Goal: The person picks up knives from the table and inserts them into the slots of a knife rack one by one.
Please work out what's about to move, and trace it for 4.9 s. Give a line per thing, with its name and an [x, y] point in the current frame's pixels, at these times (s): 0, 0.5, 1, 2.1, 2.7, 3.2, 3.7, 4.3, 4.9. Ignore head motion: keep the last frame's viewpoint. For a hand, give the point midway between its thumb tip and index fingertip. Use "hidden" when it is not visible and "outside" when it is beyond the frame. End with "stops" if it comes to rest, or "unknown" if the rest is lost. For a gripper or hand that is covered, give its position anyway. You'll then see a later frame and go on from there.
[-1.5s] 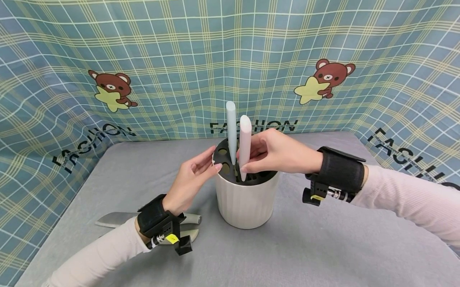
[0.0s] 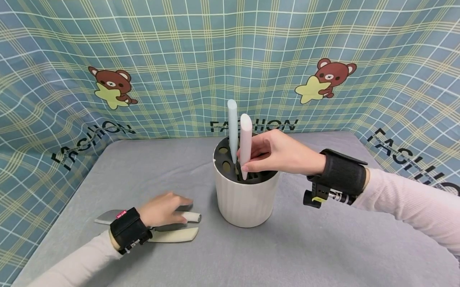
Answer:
large white-handled knife: [155, 217] [155, 216] [156, 215] [169, 193] [176, 184] [187, 182] [201, 180] [225, 180] [245, 183]
left hand: [189, 214] [189, 220] [188, 221] [186, 194] [191, 178] [193, 168] [202, 160] [218, 146] [242, 150]
right hand: [242, 165] [246, 160] [268, 136] [275, 143] [275, 143] [275, 145] [277, 147] [277, 147] [279, 138]

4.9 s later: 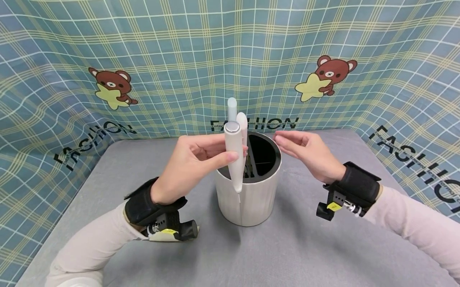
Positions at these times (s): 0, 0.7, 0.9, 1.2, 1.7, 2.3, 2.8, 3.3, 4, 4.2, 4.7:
large white-handled knife: [237, 180] [245, 182] [247, 183] [250, 183] [252, 183] [258, 180] [271, 174] [295, 160] [337, 138] [345, 132] [347, 121]
left hand: [240, 148] [249, 150] [252, 153] [257, 156] [242, 147] [210, 148] [215, 153] [215, 152] unknown
right hand: [278, 137] [256, 163] [249, 176] [247, 181] [249, 181] [256, 177] [272, 170] [300, 154] [343, 129] [351, 124] [353, 113]

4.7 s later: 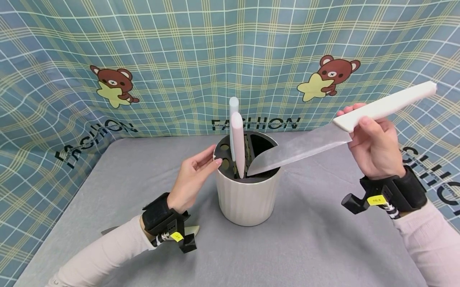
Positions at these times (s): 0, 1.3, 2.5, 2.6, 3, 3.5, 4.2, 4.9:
large white-handled knife: [350, 122] [328, 95] [315, 97] [312, 98] [290, 114] [272, 120] [267, 118] [259, 133]
right hand: [356, 114] [332, 85] [321, 85] [317, 87] [291, 107] [265, 129] [253, 145] [251, 150]

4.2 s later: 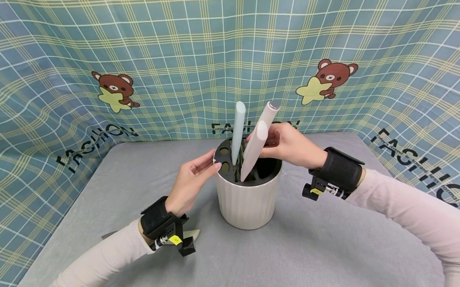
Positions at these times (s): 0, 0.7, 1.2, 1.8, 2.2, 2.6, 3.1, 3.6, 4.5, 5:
large white-handled knife: [266, 121] [258, 136] [247, 152] stops
cream-handled knife: [161, 239] [161, 239] [161, 239] [161, 239] [161, 239] [161, 239] [161, 239] [157, 237] [164, 225] [174, 211]
left hand: [216, 158] [215, 158] [216, 157] [215, 158] [205, 166] [200, 200] [186, 229] [178, 238] [182, 225] [189, 203]
right hand: [252, 148] [250, 154] [271, 135] [277, 147] stops

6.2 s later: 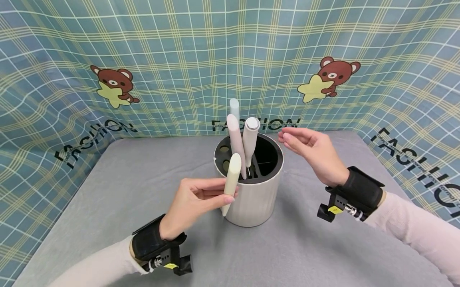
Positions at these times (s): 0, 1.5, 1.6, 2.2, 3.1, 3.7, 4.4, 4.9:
cream-handled knife: [226, 205] [253, 205] [253, 203] [263, 191] [283, 174] [315, 158] [345, 133] [331, 118]
left hand: [233, 192] [263, 190] [258, 190] [212, 165] [216, 158] stops
right hand: [284, 135] [263, 175] [264, 174] [276, 160] [313, 141] [354, 124] [390, 104] [378, 85]

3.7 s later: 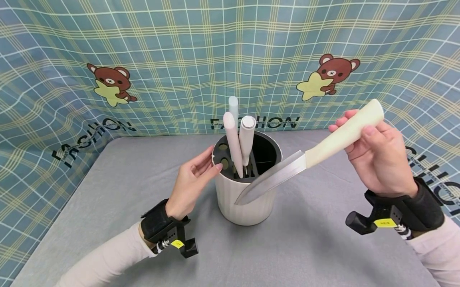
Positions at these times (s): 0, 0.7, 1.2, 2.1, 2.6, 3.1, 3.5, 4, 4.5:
cream-handled knife: [315, 156] [344, 131] [330, 116] [313, 112] [298, 118] [284, 125] [282, 118] [269, 116] [263, 112]
right hand: [354, 122] [390, 101] [378, 82] [352, 74] [331, 80] [310, 93] [286, 109] [267, 117] [260, 116]

